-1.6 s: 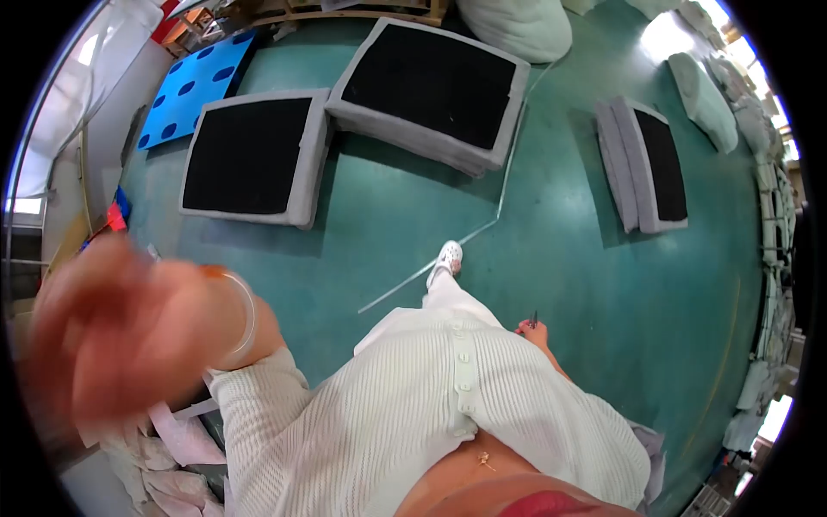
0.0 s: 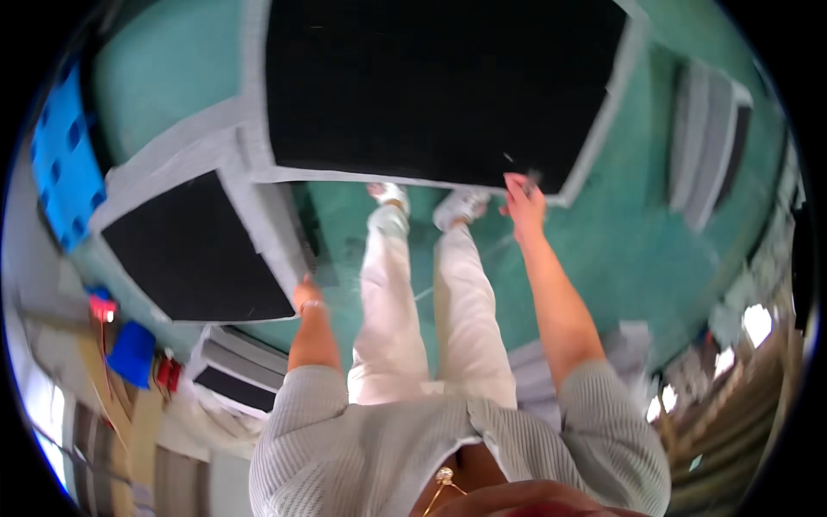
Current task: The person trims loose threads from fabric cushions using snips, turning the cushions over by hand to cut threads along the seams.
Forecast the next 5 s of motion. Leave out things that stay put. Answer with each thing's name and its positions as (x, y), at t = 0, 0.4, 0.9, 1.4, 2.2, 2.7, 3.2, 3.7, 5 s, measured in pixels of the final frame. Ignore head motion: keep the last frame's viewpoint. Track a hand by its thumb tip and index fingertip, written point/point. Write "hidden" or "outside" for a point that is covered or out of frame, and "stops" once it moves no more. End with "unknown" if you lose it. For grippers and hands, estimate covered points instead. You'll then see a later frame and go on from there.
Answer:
grey cushion with black underside: (439, 88) (439, 88) (441, 51) (444, 43) (473, 54) (568, 81) (681, 138) (691, 160) (702, 244)
small black thread snips: (531, 184) (514, 157) (568, 277) (536, 298) (545, 199) (643, 276) (748, 336) (761, 322) (761, 393)
left hand: (308, 274)/(308, 288) (267, 161)/(246, 157) (250, 59)/(231, 73) (266, 44)/(240, 65) (340, 53)/(338, 94) (746, 294)/(753, 245) (765, 318)/(775, 306) (782, 242)/(794, 239) (765, 387)/(775, 370)
right hand: (510, 181)/(508, 178) (505, 162)/(517, 161) (569, 286)/(574, 277) (529, 303)/(539, 295) (536, 207)/(555, 188) (640, 274)/(642, 261) (745, 330)/(760, 325) (760, 311)/(769, 305) (769, 383)/(770, 382)

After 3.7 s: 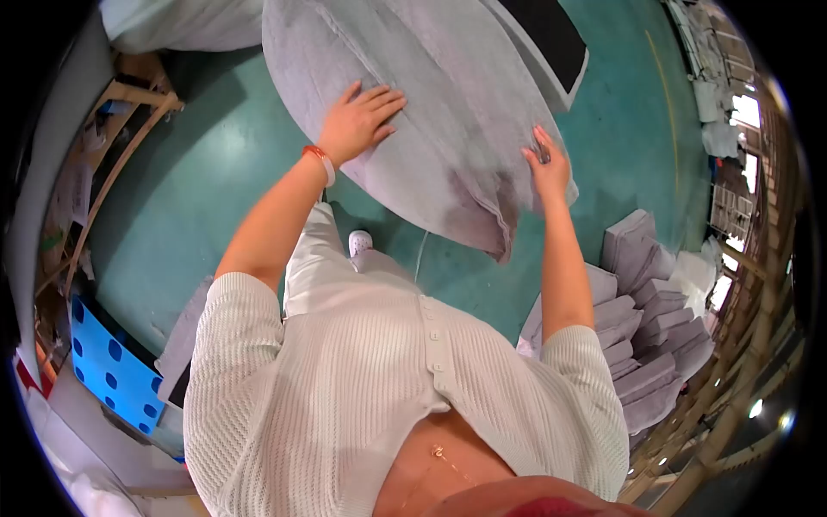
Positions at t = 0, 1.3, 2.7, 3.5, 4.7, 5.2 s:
grey cushion with black underside: (420, 110) (486, 149) (514, 206) (520, 203) (592, 284) (602, 306)
small black thread snips: (543, 151) (634, 199) (636, 272) (587, 222) (619, 367) (636, 323)
left hand: (391, 124)/(404, 97) (594, 199)/(582, 171) (407, 148)/(421, 126) (512, 188)/(518, 190) (609, 287)/(621, 278) (613, 324)/(617, 320)
right hand: (525, 148)/(536, 129) (631, 179)/(643, 175) (635, 263)/(634, 267) (578, 214)/(583, 208) (619, 358)/(619, 359) (634, 316)/(637, 314)

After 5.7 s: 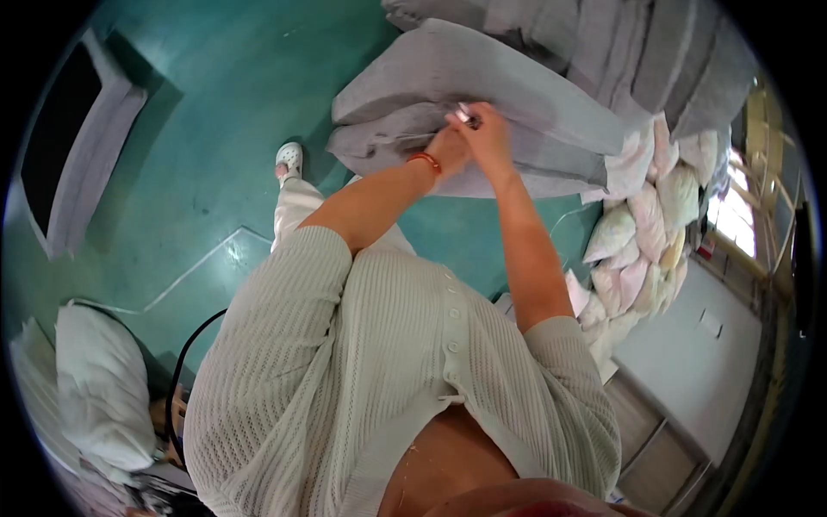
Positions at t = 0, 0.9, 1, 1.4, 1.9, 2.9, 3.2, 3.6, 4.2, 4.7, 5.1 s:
grey cushion with black underside: (472, 110) (549, 160) (547, 159) (544, 150) (535, 145) (533, 141) (532, 141) (534, 143) (532, 140) (525, 135) (517, 134)
small black thread snips: (468, 118) (526, 182) (522, 174) (516, 157) (509, 146) (506, 141) (514, 145) (510, 143) (505, 139) stops
left hand: (459, 151)/(471, 137) (505, 137)/(504, 130) (506, 135)/(504, 132) (508, 135)/(506, 125) (497, 122)/(493, 121) (495, 121)/(489, 120) (496, 117)/(490, 117) (499, 119)/(490, 119) (495, 119)/(489, 118) (498, 124)/(494, 122) (184, 199)/(174, 196)
right hand: (453, 122)/(466, 111) (536, 169)/(521, 164) (532, 163)/(512, 166) (523, 146)/(508, 162) (510, 132)/(501, 151) (508, 127)/(498, 146) (520, 133)/(506, 150) (514, 131)/(502, 150) (510, 127)/(497, 145) stops

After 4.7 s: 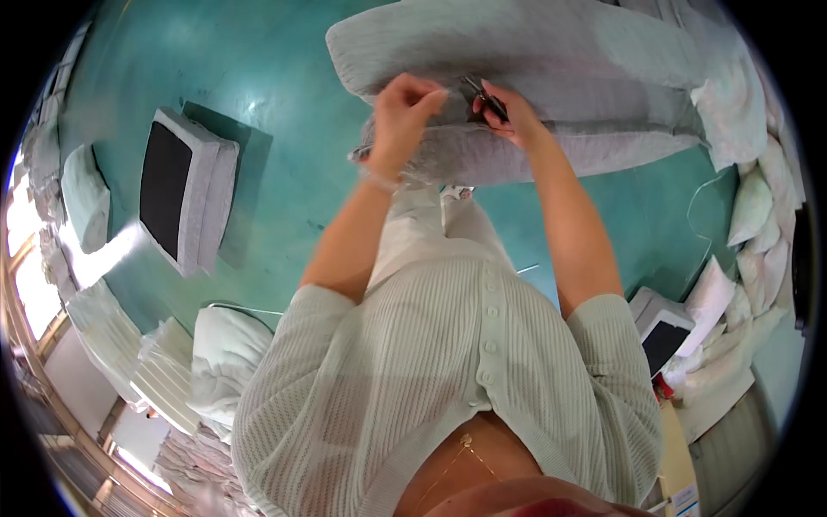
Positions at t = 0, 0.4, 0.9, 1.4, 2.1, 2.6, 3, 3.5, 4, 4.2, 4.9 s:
grey cushion with black underside: (517, 88) (505, 91) (521, 93) (557, 107) (510, 101) (502, 95) (503, 94) (506, 92) (575, 73) (585, 64) (605, 101)
small black thread snips: (488, 101) (488, 98) (495, 105) (499, 113) (496, 113) (490, 181) (447, 140) (567, 170) (560, 63) (563, 55) (470, 27)
left hand: (439, 94)/(431, 95) (262, 228)/(255, 226) (400, 95)/(396, 91) (378, 117)/(373, 121) (379, 160)/(367, 142) (372, 150)/(364, 139) (372, 146)/(364, 134) (374, 123)/(367, 109) (514, 88)/(526, 53) (473, 77)/(474, 34) (437, 128)/(434, 100)
right hand: (486, 81)/(481, 108) (488, 81)/(481, 109) (490, 81)/(478, 111) (493, 95)/(483, 121) (492, 92)/(480, 115) (478, 186)/(477, 165) (426, 141)/(447, 133) (559, 157)/(558, 156) (552, 60)/(570, 45) (554, 62)/(564, 43) (461, 42)/(463, 7)

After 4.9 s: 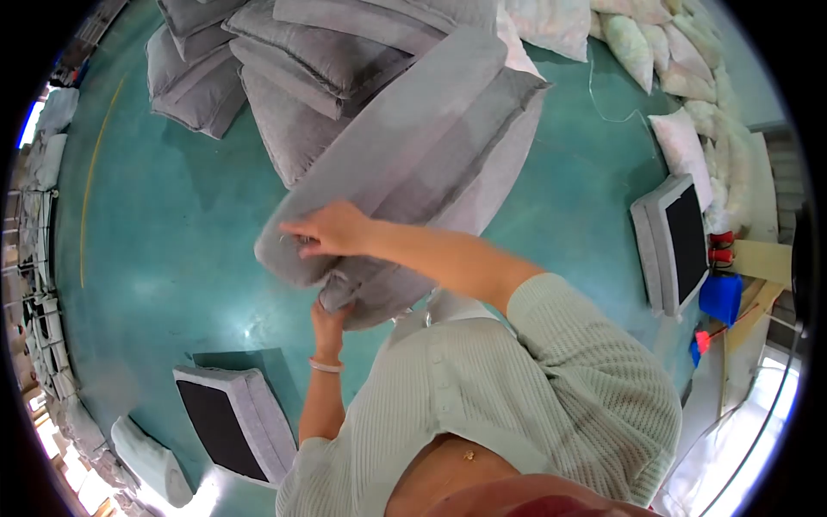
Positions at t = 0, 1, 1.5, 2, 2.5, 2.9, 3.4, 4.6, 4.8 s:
grey cushion with black underside: (413, 181) (409, 284) (380, 279) (378, 267) (402, 253) (415, 255) (424, 257) (404, 245) (406, 219)
small black thread snips: (302, 239) (545, 172) (495, 192) (439, 211) (412, 221) (482, 230) (521, 246) (490, 267) (484, 237)
left hand: (345, 298)/(334, 281) (401, 308)/(391, 289) (322, 341)/(305, 354) (321, 332)/(307, 344) (334, 331)/(320, 336) (340, 336)/(320, 338) (337, 330)/(328, 331) (377, 282)/(367, 241) (365, 242)/(348, 200)
right hand: (306, 252)/(289, 231) (528, 172)/(534, 163) (483, 202)/(485, 197) (427, 209)/(432, 216) (408, 227)/(406, 218) (472, 224)/(476, 225) (508, 236)/(516, 244) (490, 246)/(490, 251) (482, 220)/(487, 224)

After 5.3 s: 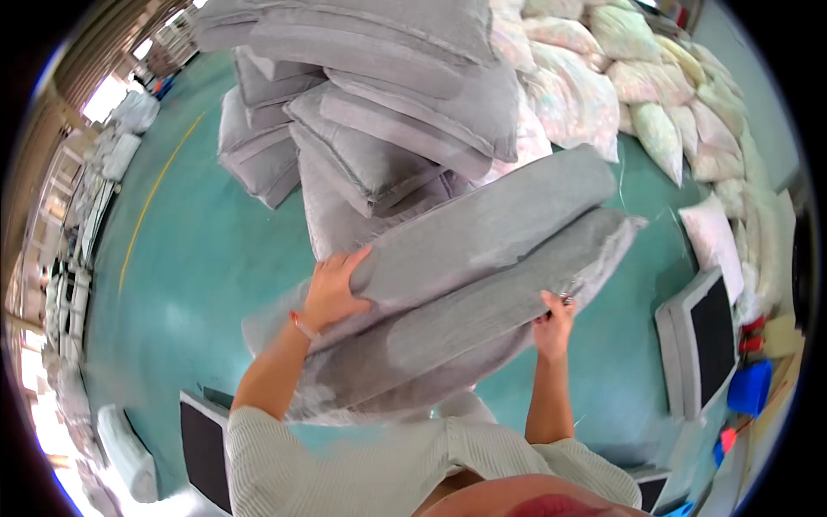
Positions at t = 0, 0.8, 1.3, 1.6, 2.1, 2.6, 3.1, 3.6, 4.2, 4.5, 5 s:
grey cushion with black underside: (446, 287) (240, 341) (132, 297) (119, 250) (114, 209) (112, 181) (130, 144) (174, 113) (229, 130) stops
small black thread snips: (563, 301) (307, 376) (126, 282) (135, 221) (122, 187) (123, 167) (152, 149) (180, 133) (167, 179) (162, 206) (156, 259)
left hand: (365, 299)/(364, 245) (224, 353)/(200, 314) (149, 333)/(142, 329) (111, 273)/(107, 271) (104, 250)/(101, 247) (93, 208)/(92, 208) (116, 142)/(116, 141) (181, 108)/(182, 107) (162, 161)/(163, 163) (175, 140)/(177, 141) (178, 182)/(180, 182)
right hand: (544, 292)/(550, 297) (292, 367)/(298, 331) (126, 282)/(127, 271) (133, 221)/(136, 223) (122, 194)/(122, 192) (120, 172)/(122, 172) (150, 149)/(151, 150) (177, 132)/(179, 136) (156, 201)/(156, 205) (158, 196)/(159, 199) (157, 254)/(157, 255)

